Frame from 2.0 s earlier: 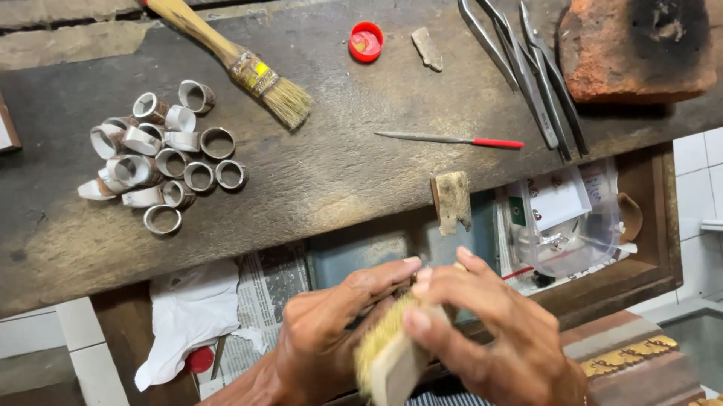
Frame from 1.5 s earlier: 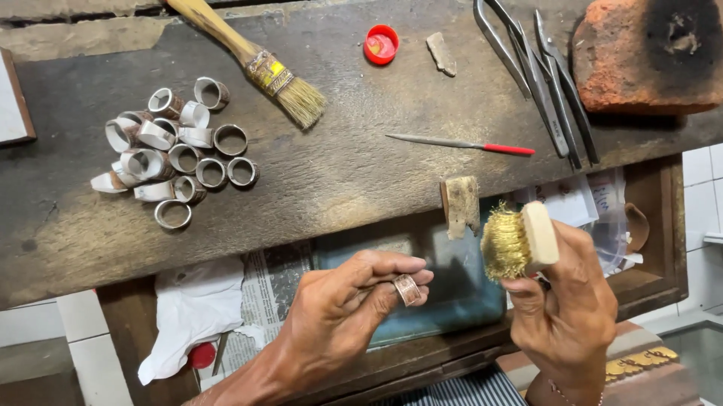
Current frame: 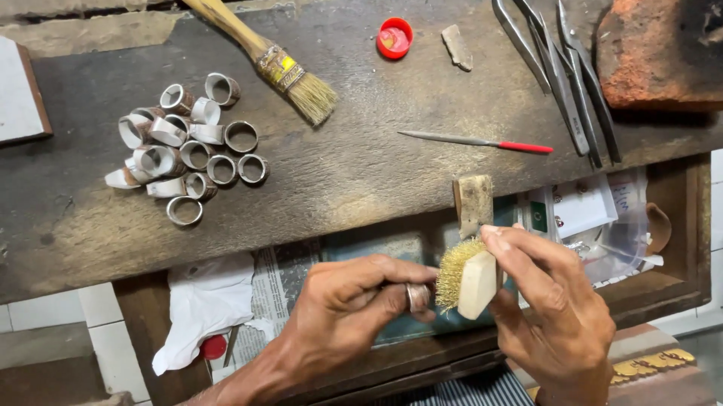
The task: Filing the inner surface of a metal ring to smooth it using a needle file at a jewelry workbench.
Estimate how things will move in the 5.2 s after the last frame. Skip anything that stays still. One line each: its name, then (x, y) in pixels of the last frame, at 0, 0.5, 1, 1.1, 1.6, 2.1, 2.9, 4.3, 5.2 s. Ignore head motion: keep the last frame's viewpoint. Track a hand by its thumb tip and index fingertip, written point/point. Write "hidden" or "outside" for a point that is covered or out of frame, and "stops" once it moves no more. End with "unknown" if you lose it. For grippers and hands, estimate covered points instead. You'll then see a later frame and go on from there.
brass wire brush with pale wooden back: (467, 281) (425, 292) (546, 215) (546, 216) (538, 217) stops
silver ring with copper patterned band: (417, 298) (414, 289) (412, 280) (413, 279) (411, 263) (410, 256) (408, 255) (399, 259) (399, 252)
left hand: (413, 287)/(434, 276) (396, 280)/(410, 289) (413, 275)/(432, 262) (414, 275)/(433, 258) (417, 288)/(432, 245) (416, 281)/(426, 236) (416, 277)/(424, 235) (393, 257)/(417, 240) (399, 246)/(416, 246)
right hand: (492, 276)/(498, 242) (468, 284)/(445, 254) (544, 256)/(532, 201) (554, 251)/(526, 191) (549, 249)/(522, 196) (548, 251)/(519, 213) (547, 252)/(518, 213) (545, 249)/(521, 205) (547, 247)/(520, 207)

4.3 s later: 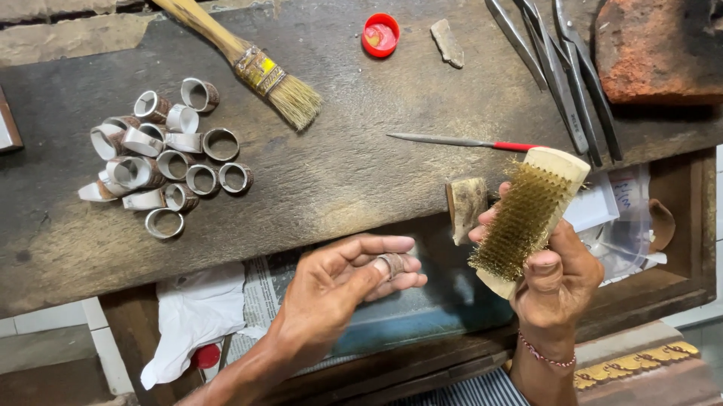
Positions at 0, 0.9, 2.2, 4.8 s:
brass wire brush with pale wooden back: (529, 221) (531, 219) (515, 232) outside
silver ring with copper patterned band: (390, 266) (390, 258) (235, 178) (261, 197)
left hand: (383, 265)/(408, 246) (388, 253)/(408, 252) (214, 174)/(215, 164) unknown
right hand: (540, 255)/(516, 207) (542, 254)/(515, 210) (520, 266)/(499, 228) (524, 325)/(535, 301)

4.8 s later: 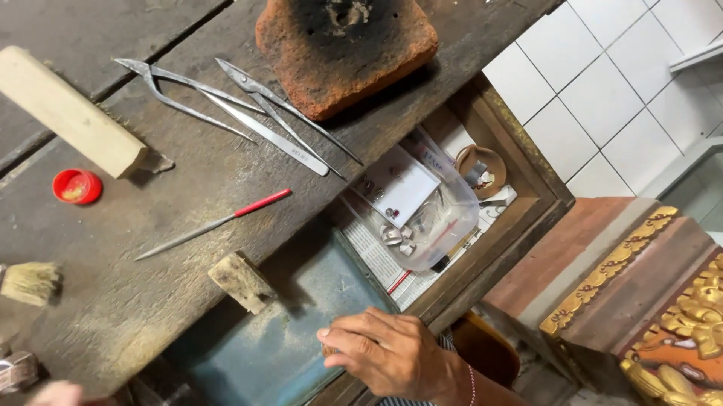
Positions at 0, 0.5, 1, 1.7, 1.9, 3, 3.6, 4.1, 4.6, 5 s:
silver signet ring: (329, 348) (265, 378) (193, 399) (173, 398) (172, 395) outside (112, 394) (112, 359) (117, 355) (125, 353)
needle file with red handle: (215, 224) (215, 224) (209, 227) (259, 210) (264, 210) (331, 191) (316, 254) (274, 286) (266, 296) (257, 319)
right hand: (323, 356)/(321, 330) (268, 404)/(249, 399) (200, 246)/(173, 242) (265, 212)/(226, 220) (280, 204)/(230, 218) (320, 244)/(309, 214) (320, 305)/(295, 280) (274, 338)/(247, 309) (259, 340)/(234, 311) (256, 352)/(223, 331)

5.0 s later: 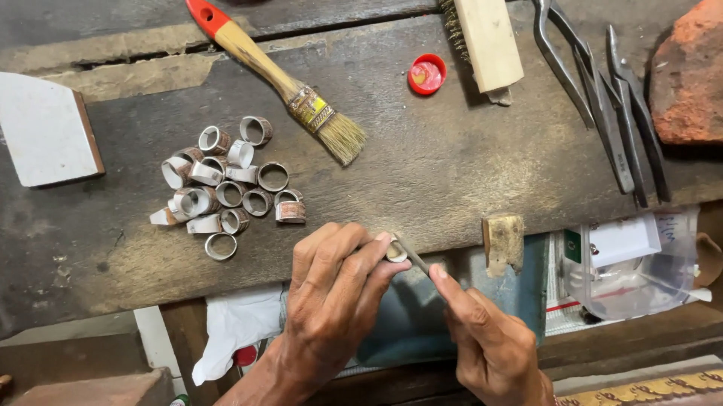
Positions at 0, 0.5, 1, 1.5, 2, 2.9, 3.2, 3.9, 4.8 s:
right hand: (451, 310)/(440, 275) (460, 310)/(439, 279) (460, 313)/(439, 283) (466, 306)/(435, 281) (452, 300)/(433, 265) (464, 303)/(440, 274) (462, 300)/(435, 272) (468, 309)/(448, 277) (468, 305)/(443, 273)

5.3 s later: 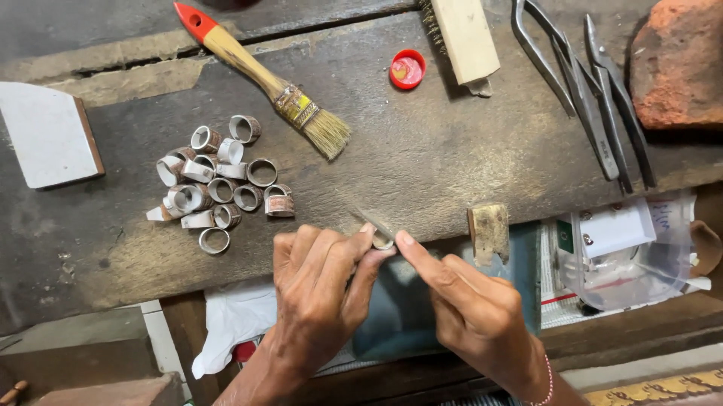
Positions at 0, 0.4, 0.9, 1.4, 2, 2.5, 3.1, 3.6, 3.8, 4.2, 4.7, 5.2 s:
needle file with red handle: (399, 240) (422, 270) (420, 256) (401, 245) (398, 246) (419, 266) (421, 269) (424, 259) (419, 266) (423, 253) (399, 241) (389, 235)
right hand: (435, 271)/(407, 242) (451, 297)/(430, 267) (448, 286)/(425, 255) (432, 275)/(405, 247) (434, 271)/(403, 247) (443, 286)/(419, 262) (448, 293)/(426, 265) (451, 287)/(429, 258) (444, 286)/(421, 261) (452, 282)/(428, 254) (435, 268)/(409, 239) (431, 261)/(398, 236)

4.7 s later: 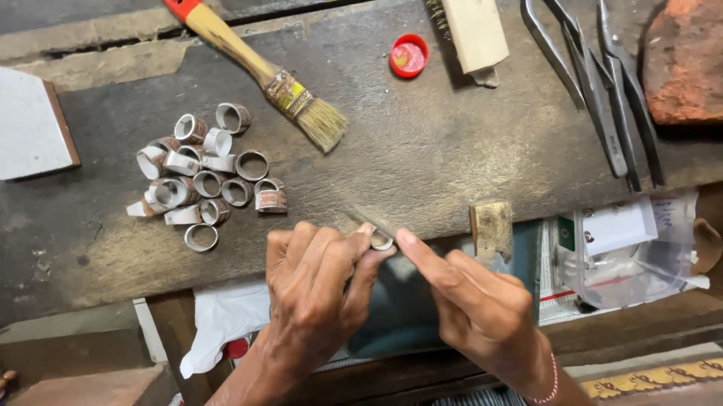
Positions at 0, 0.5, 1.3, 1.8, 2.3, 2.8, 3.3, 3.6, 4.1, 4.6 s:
needle file with red handle: (400, 239) (389, 232) (418, 245) (406, 240) (421, 245) (438, 258) (398, 240) (426, 268) (411, 254) (396, 235)
left hand: (381, 243)/(370, 242) (378, 244)/(370, 242) (387, 243)/(371, 240) (384, 243)/(371, 241) (383, 244)/(370, 241) (399, 252)/(380, 237) (391, 247)/(378, 243) stops
right hand: (436, 268)/(410, 238) (432, 260)/(399, 233) (448, 279)/(426, 248) (439, 270)/(413, 241) (450, 276)/(428, 243) (453, 294)/(441, 257) (438, 272)/(409, 241) (451, 294)/(428, 265) (442, 286)/(417, 256) (436, 272)/(406, 241)

